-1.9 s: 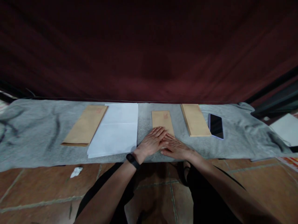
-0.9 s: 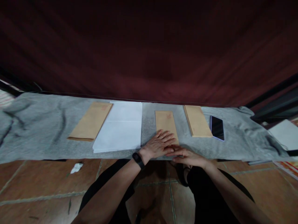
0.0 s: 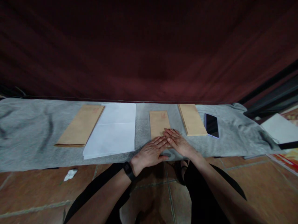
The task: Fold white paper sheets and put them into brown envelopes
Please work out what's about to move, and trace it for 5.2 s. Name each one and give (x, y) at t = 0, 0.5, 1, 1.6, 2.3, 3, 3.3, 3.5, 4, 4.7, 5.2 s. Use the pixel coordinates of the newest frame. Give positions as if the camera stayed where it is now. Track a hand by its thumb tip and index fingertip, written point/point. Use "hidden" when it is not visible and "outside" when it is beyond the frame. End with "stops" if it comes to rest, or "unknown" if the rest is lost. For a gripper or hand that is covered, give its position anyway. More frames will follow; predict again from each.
left hand: (169, 159)/(170, 143) (170, 163)/(172, 146) (169, 164)/(172, 146) (166, 166)/(171, 149) (167, 166)/(171, 149) (164, 164)/(169, 150) (157, 160)/(165, 150) (154, 152)/(163, 147) (159, 148)/(160, 148) (156, 147)/(161, 144) (156, 149)/(161, 147)
right hand: (168, 140)/(163, 133) (165, 134)/(162, 126) (164, 129)/(162, 121) (159, 123)/(160, 115) (159, 127)/(160, 118) (161, 138)/(159, 128) (162, 147)/(160, 135) (163, 153)/(161, 139) (168, 147)/(163, 145) (167, 144)/(165, 145) (167, 144)/(165, 144)

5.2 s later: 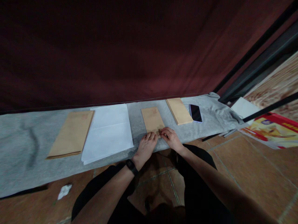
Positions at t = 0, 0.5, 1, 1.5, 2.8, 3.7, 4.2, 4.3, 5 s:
brown paper envelope: (153, 121) (153, 121) (154, 122) (154, 122) (154, 121) (154, 122) (154, 122) (153, 122) (162, 112)
left hand: (153, 141)/(157, 139) (155, 144)/(160, 138) (155, 145)/(160, 137) (155, 145)/(158, 137) (160, 147)/(158, 136) (158, 149)/(154, 137) (158, 147)/(154, 136) (158, 146)/(153, 137) (154, 138)/(155, 134)
right hand: (162, 135)/(160, 136) (162, 135)/(160, 135) (161, 144)/(157, 137) (163, 144)/(159, 136) (160, 145)/(158, 136) (160, 146)/(157, 138) (166, 136)/(166, 131) (165, 134)/(166, 132) (170, 124)/(168, 121)

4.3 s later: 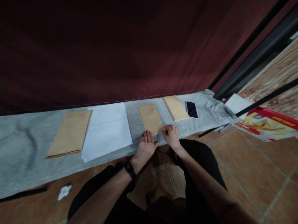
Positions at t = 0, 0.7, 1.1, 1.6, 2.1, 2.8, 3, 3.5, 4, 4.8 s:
brown paper envelope: (151, 119) (159, 109) (150, 119) stops
left hand: (156, 142)/(151, 133) (152, 135)/(152, 131) (148, 134)/(149, 131) (148, 139)/(152, 133) (145, 137)/(148, 135) (156, 138)/(154, 128) (157, 137)/(156, 128) (161, 142)/(160, 130) (162, 144)/(160, 130) (160, 145)/(157, 133)
right hand: (163, 130)/(163, 128) (167, 120)/(165, 118) (154, 137)/(150, 133) (154, 137)/(148, 132) (156, 140)/(154, 132) (156, 141)/(152, 135) (160, 135)/(153, 133) (150, 118)/(147, 112) (142, 113)/(139, 107) (145, 126)/(140, 119)

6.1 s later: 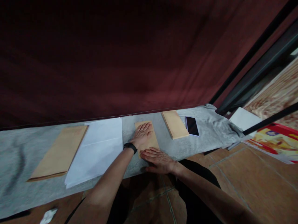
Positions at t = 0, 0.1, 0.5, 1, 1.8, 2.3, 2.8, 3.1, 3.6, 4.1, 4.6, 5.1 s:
left hand: (151, 132)/(151, 125) (151, 129)/(151, 123) (152, 137)/(154, 130) (155, 153)/(157, 145) (150, 170)/(149, 155) (150, 171)/(145, 156) (148, 169)/(146, 156) (150, 168)/(151, 155) (151, 169)/(151, 155) (151, 169)/(150, 156) (159, 150)/(157, 142) (154, 130)/(152, 123)
right hand: (146, 172)/(140, 157) (146, 171)/(140, 158) (155, 146)/(151, 156) (166, 138)/(157, 148) (153, 166)/(152, 154) (160, 163)/(159, 152) (154, 168)/(151, 157) (155, 167)/(151, 156) (156, 167)/(151, 156) (159, 163)/(155, 154) (162, 163)/(157, 153) (162, 162)/(157, 152)

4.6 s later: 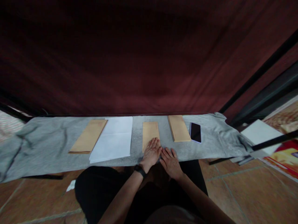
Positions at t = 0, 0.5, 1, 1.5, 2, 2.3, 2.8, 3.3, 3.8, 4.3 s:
left hand: (160, 149)/(159, 141) (159, 131)/(158, 124) (157, 136)/(159, 130) (155, 157)/(157, 148) (153, 163)/(153, 151) (153, 165)/(148, 152) (153, 165)/(148, 153) (162, 159)/(159, 149) (163, 148)/(161, 139) (161, 135)/(159, 128)
right hand: (161, 160)/(159, 151) (161, 159)/(158, 150) (161, 160)/(158, 151) (162, 159)/(158, 151) (155, 161)/(154, 151) (160, 160)/(159, 151) (154, 162)/(153, 152) (160, 163)/(158, 152) stops

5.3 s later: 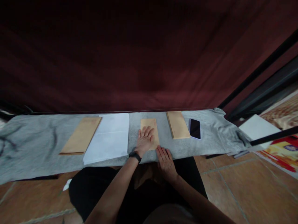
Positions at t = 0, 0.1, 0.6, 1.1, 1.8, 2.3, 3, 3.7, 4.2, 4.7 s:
brown paper envelope: (149, 134) (150, 133) (149, 133) (149, 133) (149, 133) (149, 132) (151, 135) (155, 136) stops
left hand: (152, 137)/(153, 130) (152, 141)/(155, 134) (156, 159)/(157, 148) (156, 163)/(155, 149) (142, 154)/(148, 149) (142, 151)/(147, 150) (150, 148)/(148, 147) (154, 150)/(151, 148) (161, 150)/(163, 142) (165, 145)/(166, 137)
right hand: (159, 162)/(156, 149) (159, 162)/(156, 149) (160, 157)/(156, 148) (157, 159)/(156, 148) (158, 150)/(157, 145) (157, 148)/(153, 142) (163, 148)/(157, 142) (162, 149)/(163, 151) (163, 151)/(163, 152) (162, 151)/(163, 157)

